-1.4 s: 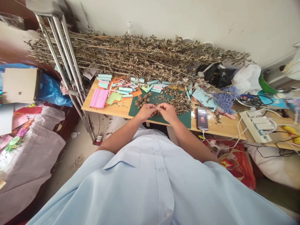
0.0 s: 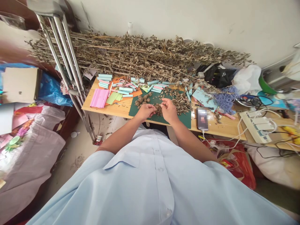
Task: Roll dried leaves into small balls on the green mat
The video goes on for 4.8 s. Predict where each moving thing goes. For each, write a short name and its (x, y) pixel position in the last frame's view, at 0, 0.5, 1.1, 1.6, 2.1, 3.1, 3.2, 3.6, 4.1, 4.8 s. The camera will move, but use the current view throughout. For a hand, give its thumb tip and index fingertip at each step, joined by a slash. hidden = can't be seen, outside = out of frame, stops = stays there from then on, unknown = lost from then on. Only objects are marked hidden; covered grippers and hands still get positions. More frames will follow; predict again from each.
left hand: (157, 109)/(155, 111) (157, 106)/(156, 105) (155, 107)/(155, 111) (157, 105)/(156, 109) (158, 109)/(156, 111) (151, 104)/(153, 106) (151, 104)/(152, 107) (154, 108)/(158, 105) (152, 106)/(154, 107) (153, 107)/(154, 108)
right hand: (161, 105)/(161, 100) (159, 106)/(159, 105) (156, 107)/(157, 108) (158, 106)/(157, 105) (160, 105)/(160, 107) (174, 115)/(174, 120) stops

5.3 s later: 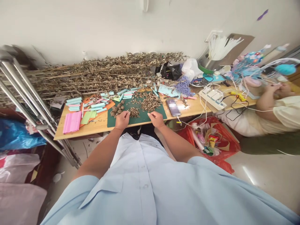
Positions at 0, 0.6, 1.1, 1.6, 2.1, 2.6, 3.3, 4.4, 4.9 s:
left hand: (129, 113)/(130, 114) (130, 115)/(130, 115) (128, 116)/(129, 116) (130, 118)/(130, 118) (129, 119)/(129, 118) (129, 119)/(129, 119) (129, 119)/(129, 119) (134, 103)/(137, 105) (137, 107)/(135, 107)
right hand: (149, 114)/(151, 118) (149, 117)/(151, 121) (154, 116)/(154, 118) (183, 105)/(178, 107) (182, 106)/(177, 108) (185, 105)/(179, 105) (185, 104)/(179, 104) (136, 110)/(133, 111) (136, 110)/(131, 107)

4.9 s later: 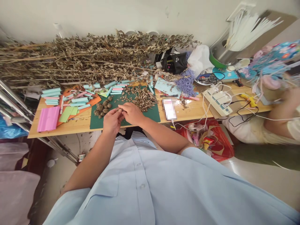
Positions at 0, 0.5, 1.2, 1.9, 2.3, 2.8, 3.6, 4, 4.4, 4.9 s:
right hand: (123, 111)/(117, 107) (123, 109)/(121, 110) (122, 109)/(118, 110) (124, 106)/(125, 104) (123, 106)/(125, 105) (123, 108)/(123, 104) (123, 109)/(120, 102) (127, 104)/(129, 99) (125, 104)/(127, 99) (125, 106)/(127, 101)

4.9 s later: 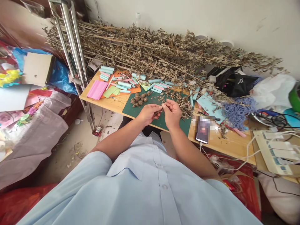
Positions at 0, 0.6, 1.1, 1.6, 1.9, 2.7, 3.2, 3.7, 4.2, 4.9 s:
small clump of dried leaves: (160, 110) (159, 111) (159, 111) (157, 111) (158, 111) (153, 111) stops
left hand: (164, 107)/(161, 109) (161, 107)/(160, 110) (158, 107)/(159, 110) (158, 107)/(158, 111) (158, 108)/(158, 113) (155, 107)/(153, 109) (153, 107)/(151, 109) (149, 106)/(147, 107) stops
right hand: (163, 105)/(167, 100) (165, 105)/(168, 101) (162, 107)/(166, 102) (160, 107)/(162, 103) (161, 107)/(163, 101) (153, 117)/(153, 116) (161, 110)/(163, 107) (159, 112)/(157, 110) (149, 127)/(146, 125) (160, 115)/(159, 110)

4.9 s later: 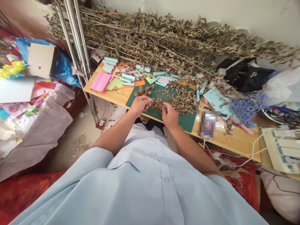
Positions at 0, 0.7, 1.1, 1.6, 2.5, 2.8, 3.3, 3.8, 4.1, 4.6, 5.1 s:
small clump of dried leaves: (157, 104) (162, 106) (163, 106) (161, 106) (158, 109) (162, 106) (163, 104) (162, 104) (161, 104) (158, 100) (160, 101)
left hand: (153, 99)/(151, 102) (162, 108)/(162, 108) (162, 107)/(162, 108) (163, 106)/(161, 108) (161, 98)/(164, 103) (163, 105)/(162, 104) (164, 103)/(162, 105) (163, 103)/(160, 105) (161, 101)/(158, 103) (160, 99)/(160, 96) (161, 99)/(161, 98)
right hand: (164, 109)/(163, 104) (166, 108)/(166, 103) (167, 108)/(169, 103) (170, 106)/(172, 103) (158, 107)/(158, 108) (163, 101)/(162, 103) (165, 99)/(163, 99) (165, 98)/(164, 100) (163, 99)/(162, 98) (159, 101)/(160, 96) (165, 99)/(166, 93)

